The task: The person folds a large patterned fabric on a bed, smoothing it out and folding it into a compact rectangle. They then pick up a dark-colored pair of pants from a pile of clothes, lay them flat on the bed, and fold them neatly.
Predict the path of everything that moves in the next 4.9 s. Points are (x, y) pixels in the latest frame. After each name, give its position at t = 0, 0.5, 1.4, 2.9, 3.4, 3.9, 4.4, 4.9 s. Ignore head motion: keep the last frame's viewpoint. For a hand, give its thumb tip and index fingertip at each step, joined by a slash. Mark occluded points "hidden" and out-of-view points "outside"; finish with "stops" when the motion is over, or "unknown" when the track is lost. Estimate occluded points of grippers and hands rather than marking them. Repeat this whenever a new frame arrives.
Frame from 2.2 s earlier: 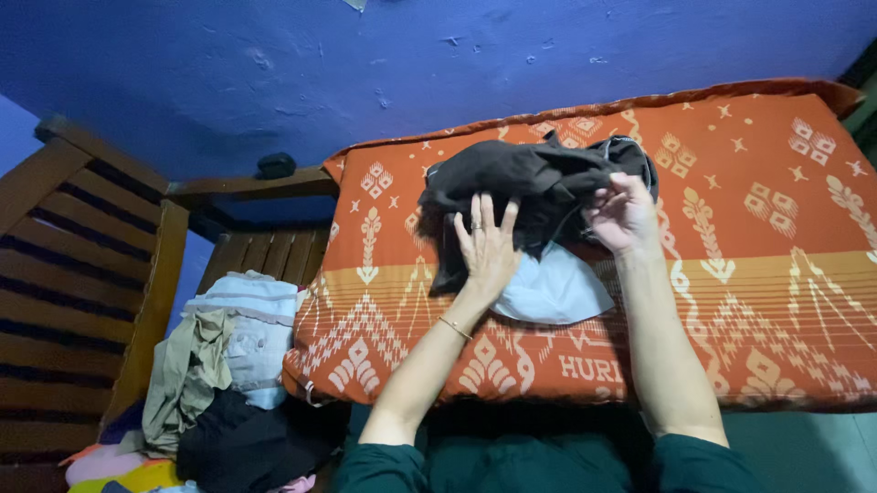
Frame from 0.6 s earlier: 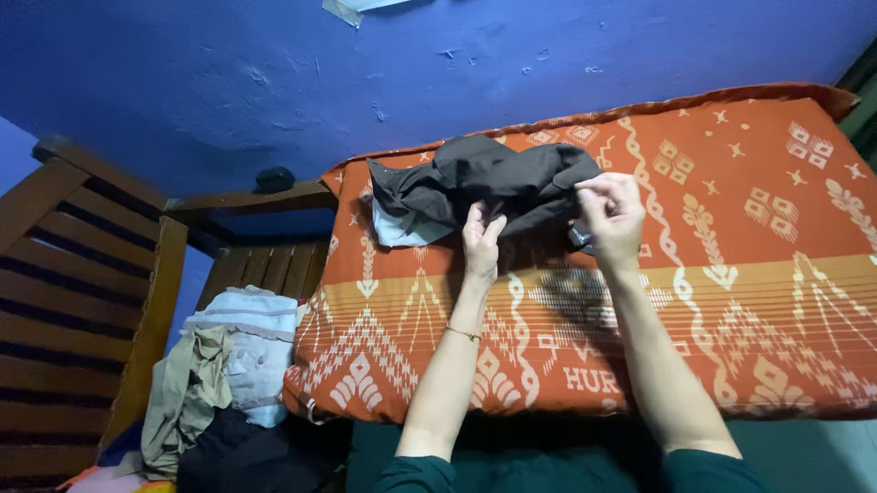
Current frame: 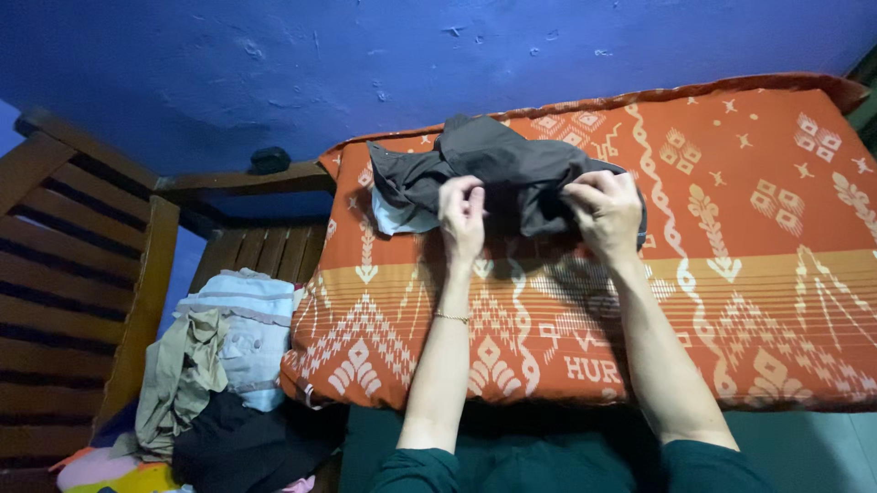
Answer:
dark gray pants: (500, 178) (530, 192) (527, 197) (504, 196) (489, 191) (504, 197) (501, 203) (494, 211)
left hand: (481, 192)/(477, 182) (436, 205)/(440, 193) (491, 183)/(454, 166) (393, 180)/(391, 186) (536, 189)/(509, 181) (484, 196)/(489, 179) (517, 197)/(515, 182) (438, 185)/(416, 177)
right hand: (566, 197)/(567, 191) (672, 177)/(667, 173) (616, 176)/(620, 180) (653, 163)/(650, 170) (559, 208)/(567, 169) (597, 198)/(593, 172) (564, 224)/(568, 210) (563, 234)/(552, 227)

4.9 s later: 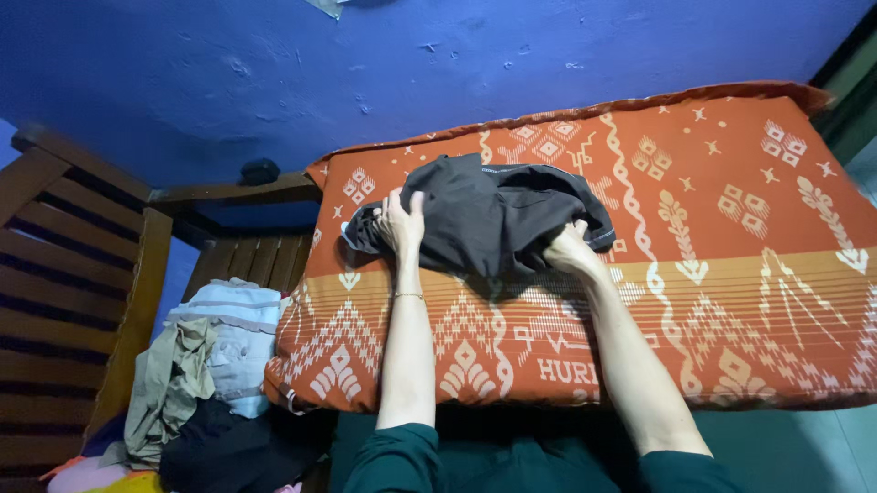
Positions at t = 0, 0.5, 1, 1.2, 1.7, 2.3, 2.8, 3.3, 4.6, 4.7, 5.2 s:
dark gray pants: (477, 216) (471, 187) (463, 218) (465, 217) (472, 219) (468, 220) (479, 221) (465, 230) (474, 224) (471, 221) (463, 221)
left hand: (419, 195)/(397, 187) (327, 155)/(324, 149) (350, 214)/(330, 196) (425, 191)/(420, 179) (494, 217)/(480, 198) (477, 220)/(470, 205) (473, 215)/(463, 204) (507, 391)/(529, 348) (583, 255)/(586, 246) (564, 237)/(565, 233) (551, 230)/(551, 223)
right hand: (547, 235)/(536, 228) (641, 173)/(644, 176) (578, 219)/(573, 212) (562, 226)/(562, 215) (548, 235)/(549, 228) (563, 212)/(573, 213) (667, 189)/(670, 189) (599, 216)/(603, 213) (605, 223)/(605, 217) (622, 206)/(621, 203) (582, 239)/(584, 230)

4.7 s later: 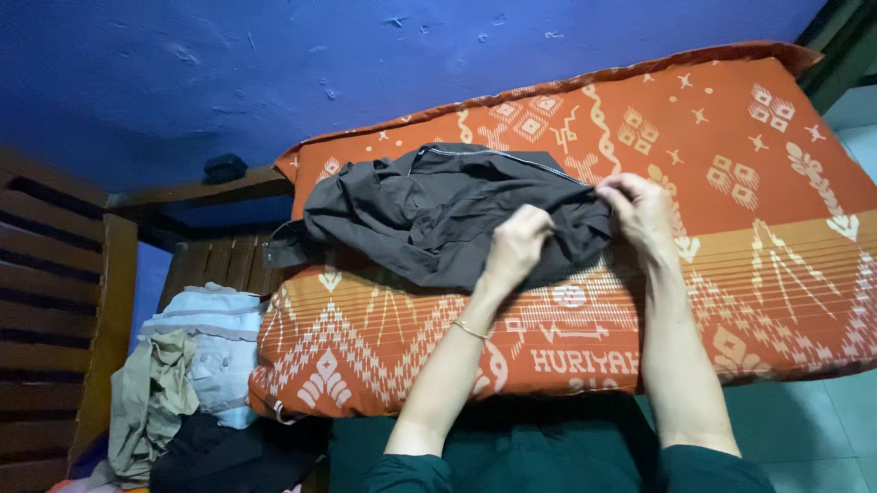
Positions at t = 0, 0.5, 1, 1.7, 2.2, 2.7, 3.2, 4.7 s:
dark gray pants: (452, 215) (443, 216) (438, 208) (442, 209) (440, 213) stops
left hand: (546, 229)/(547, 224) (533, 222)/(532, 215) (539, 219)/(538, 209) (520, 199)/(508, 209) (526, 227)/(519, 211) (521, 208)/(514, 213) (514, 202)/(512, 190) (494, 196)/(512, 196)
right hand: (603, 194)/(602, 191) (564, 230)/(566, 220) (561, 226)/(549, 211) (599, 176)/(598, 179) (576, 189)/(576, 193) (542, 229)/(548, 226) (567, 215)/(563, 212) (546, 208)/(547, 201)

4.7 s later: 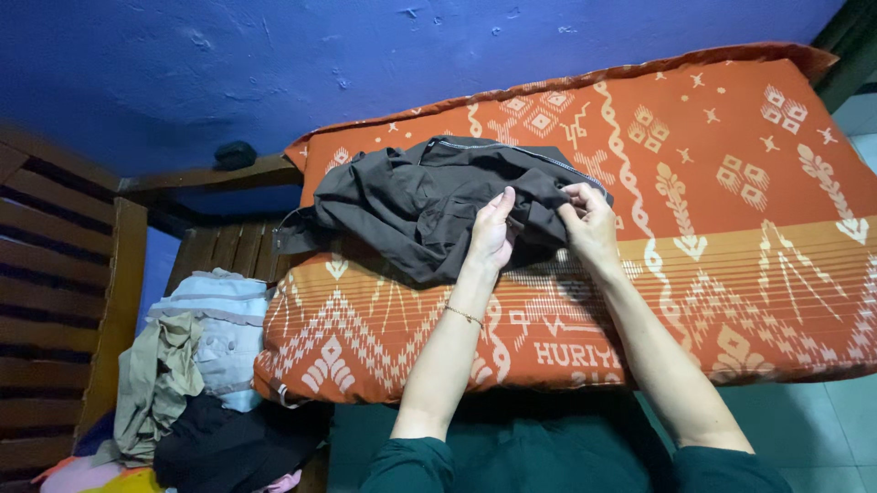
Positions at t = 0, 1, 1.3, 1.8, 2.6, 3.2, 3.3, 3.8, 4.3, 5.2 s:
dark gray pants: (445, 205) (445, 208) (446, 208) (469, 208) (469, 208) (475, 207) (476, 206) (484, 208) (487, 208) (503, 241)
left hand: (506, 189)/(524, 190) (534, 204)/(530, 194) (535, 205)/(522, 184) (495, 195)/(493, 186) (498, 209)/(491, 200) (503, 216)/(495, 203) (502, 216)/(495, 201) (497, 201)/(469, 171) (393, 195)/(378, 197) (394, 229)/(350, 208)
right hand: (558, 202)/(560, 194) (550, 201)/(573, 174) (569, 196)/(579, 196) (647, 172)/(631, 177) (622, 195)/(626, 199) (661, 179)/(680, 183) (641, 192)/(662, 185) (655, 183)/(682, 172) (621, 200)/(613, 192) (571, 211)/(584, 187)

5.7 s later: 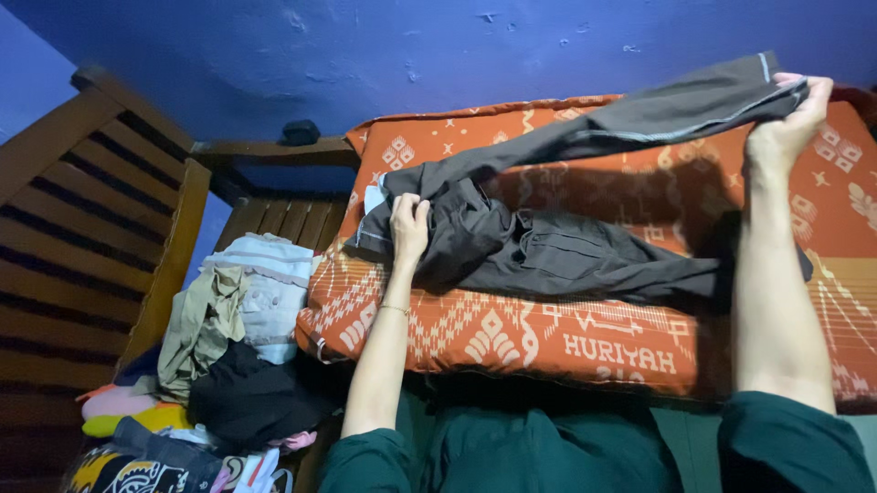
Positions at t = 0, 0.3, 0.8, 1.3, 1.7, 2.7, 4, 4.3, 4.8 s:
dark gray pants: (534, 236) (548, 230) (553, 226) (559, 213) (601, 222) (631, 225) (637, 235) (646, 232) (647, 227)
left hand: (424, 201)/(418, 204) (442, 198)/(435, 196) (452, 261)/(449, 204) (421, 219)/(427, 217) (474, 204)/(475, 199) (491, 194)/(460, 160) (571, 210)/(551, 179) (529, 187)/(520, 183) (562, 179)/(564, 175)
right hand: (768, 111)/(773, 94) (675, 165)/(680, 126) (521, 262)/(527, 201) (563, 250)/(561, 230) (661, 233)/(680, 218) (626, 188)/(620, 181) (609, 197)/(605, 167) (667, 179)/(679, 169) (645, 182)/(635, 175)

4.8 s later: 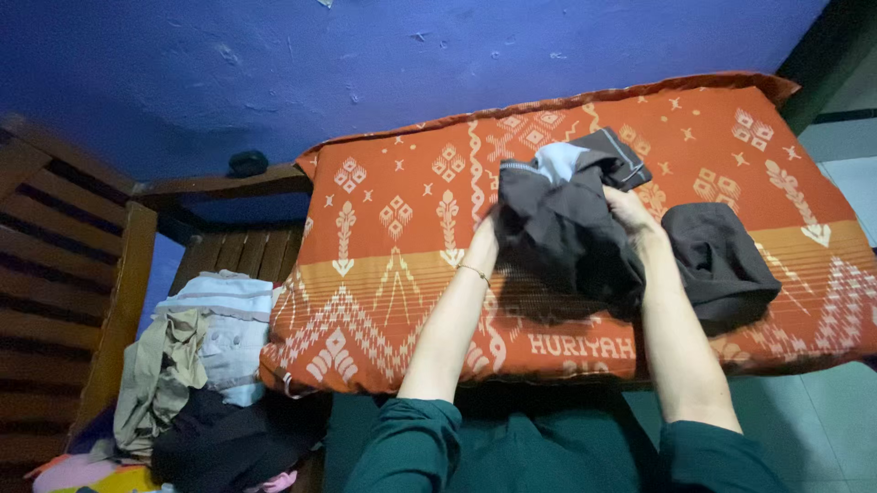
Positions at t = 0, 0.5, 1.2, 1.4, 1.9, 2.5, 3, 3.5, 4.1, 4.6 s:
dark gray pants: (603, 230) (610, 219) (570, 247) (563, 244) (560, 241) (553, 244) (558, 234) (555, 239) (551, 231) (556, 232)
left hand: (518, 190)/(520, 186) (478, 150)/(476, 135) (550, 216)/(536, 185) (507, 212)/(511, 189) (464, 187)/(477, 187) (502, 207)/(482, 179) (475, 213)/(472, 178) (478, 192)/(467, 176) (456, 177)/(456, 173) (482, 187)/(497, 183)
right hand: (595, 187)/(586, 181) (616, 181)/(610, 169) (576, 171)/(603, 143) (575, 182)/(596, 151) (571, 187)/(567, 175) (571, 173)/(556, 168) (599, 160)/(602, 153) (523, 215)/(531, 211) (547, 201)/(556, 179) (527, 213)/(533, 179)

